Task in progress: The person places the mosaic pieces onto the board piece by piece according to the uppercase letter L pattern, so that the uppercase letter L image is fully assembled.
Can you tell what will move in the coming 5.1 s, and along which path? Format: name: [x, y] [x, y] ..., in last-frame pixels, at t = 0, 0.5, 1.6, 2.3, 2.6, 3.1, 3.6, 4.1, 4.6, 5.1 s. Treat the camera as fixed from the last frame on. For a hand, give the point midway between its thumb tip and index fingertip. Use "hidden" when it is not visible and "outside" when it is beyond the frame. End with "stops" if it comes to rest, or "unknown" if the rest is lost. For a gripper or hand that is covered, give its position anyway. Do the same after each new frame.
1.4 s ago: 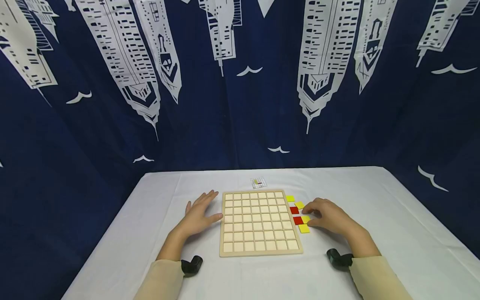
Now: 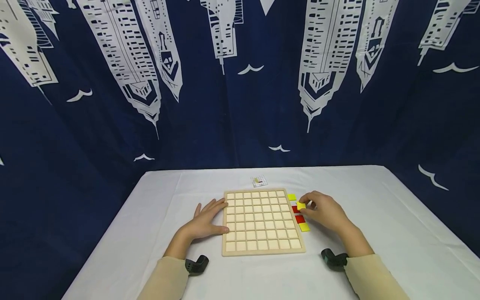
yellow square tile: [301, 206] [283, 199] [251, 200] stops
right hand: [305, 208] [287, 200] [255, 202] [254, 202] [255, 202] [255, 203] [270, 194] [287, 190] [299, 192] [308, 202]

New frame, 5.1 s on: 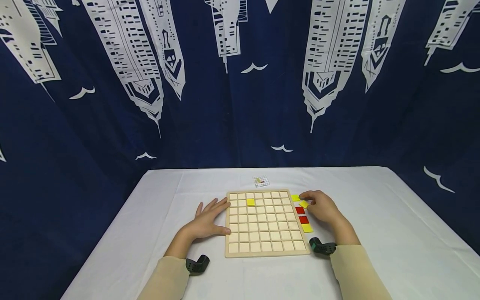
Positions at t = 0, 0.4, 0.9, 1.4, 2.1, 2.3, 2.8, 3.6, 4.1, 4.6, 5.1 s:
yellow square tile: [304, 203] [304, 204] [306, 203] [304, 202] [286, 199] [280, 200] [268, 204] [257, 210] [254, 212] stops
right hand: [310, 203] [311, 205] [312, 206] [310, 204] [292, 200] [285, 202] [274, 206] [263, 211] [262, 212] stops

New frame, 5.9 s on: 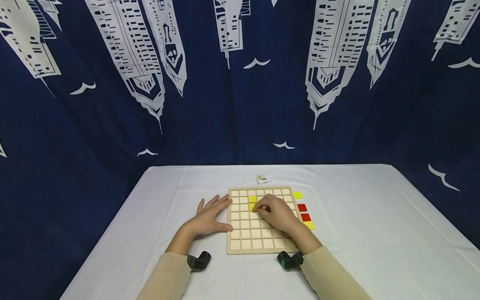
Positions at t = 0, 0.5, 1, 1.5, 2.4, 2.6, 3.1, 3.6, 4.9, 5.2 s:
yellow square tile: [298, 195] [298, 195] [298, 195] [298, 195] [298, 196] [298, 196] [298, 196] [295, 195] [273, 199] [264, 206]
right hand: [260, 211] [262, 210] [278, 193] [296, 188] [304, 196] [304, 197] [304, 197] [301, 196] [278, 200] [269, 207]

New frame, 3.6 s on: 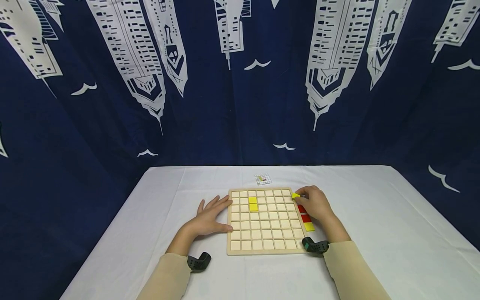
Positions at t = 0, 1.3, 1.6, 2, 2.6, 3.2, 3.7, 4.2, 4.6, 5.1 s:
yellow square tile: [295, 196] [273, 200] [264, 206] [257, 213] stops
right hand: [302, 197] [279, 201] [269, 208] [263, 214] [261, 216] [260, 215] [265, 206] [281, 202] [297, 207] [310, 210]

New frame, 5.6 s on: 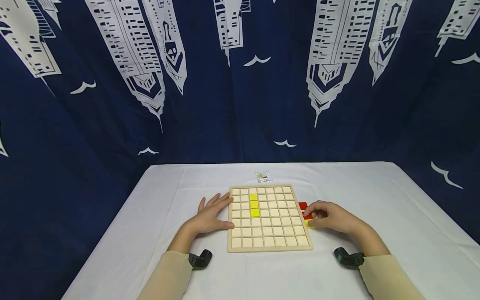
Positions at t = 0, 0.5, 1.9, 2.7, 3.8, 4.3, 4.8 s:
yellow square tile: [308, 223] [310, 222] [305, 216] [280, 217] [256, 220] stops
right hand: [313, 220] [312, 222] [309, 218] [283, 220] [260, 222] [260, 223] [266, 217]

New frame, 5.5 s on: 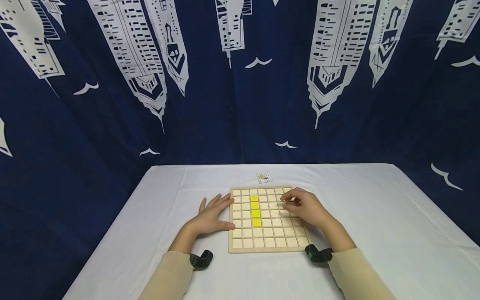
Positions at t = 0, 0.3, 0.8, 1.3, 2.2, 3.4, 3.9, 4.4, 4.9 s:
red square tile: [303, 207] [303, 207] [303, 207] [304, 205] [304, 204] [292, 205] [286, 207] [275, 213] [268, 218]
right hand: [288, 204] [293, 204] [302, 203] [304, 205] [307, 205] [295, 206] [289, 209] [279, 216] [271, 221]

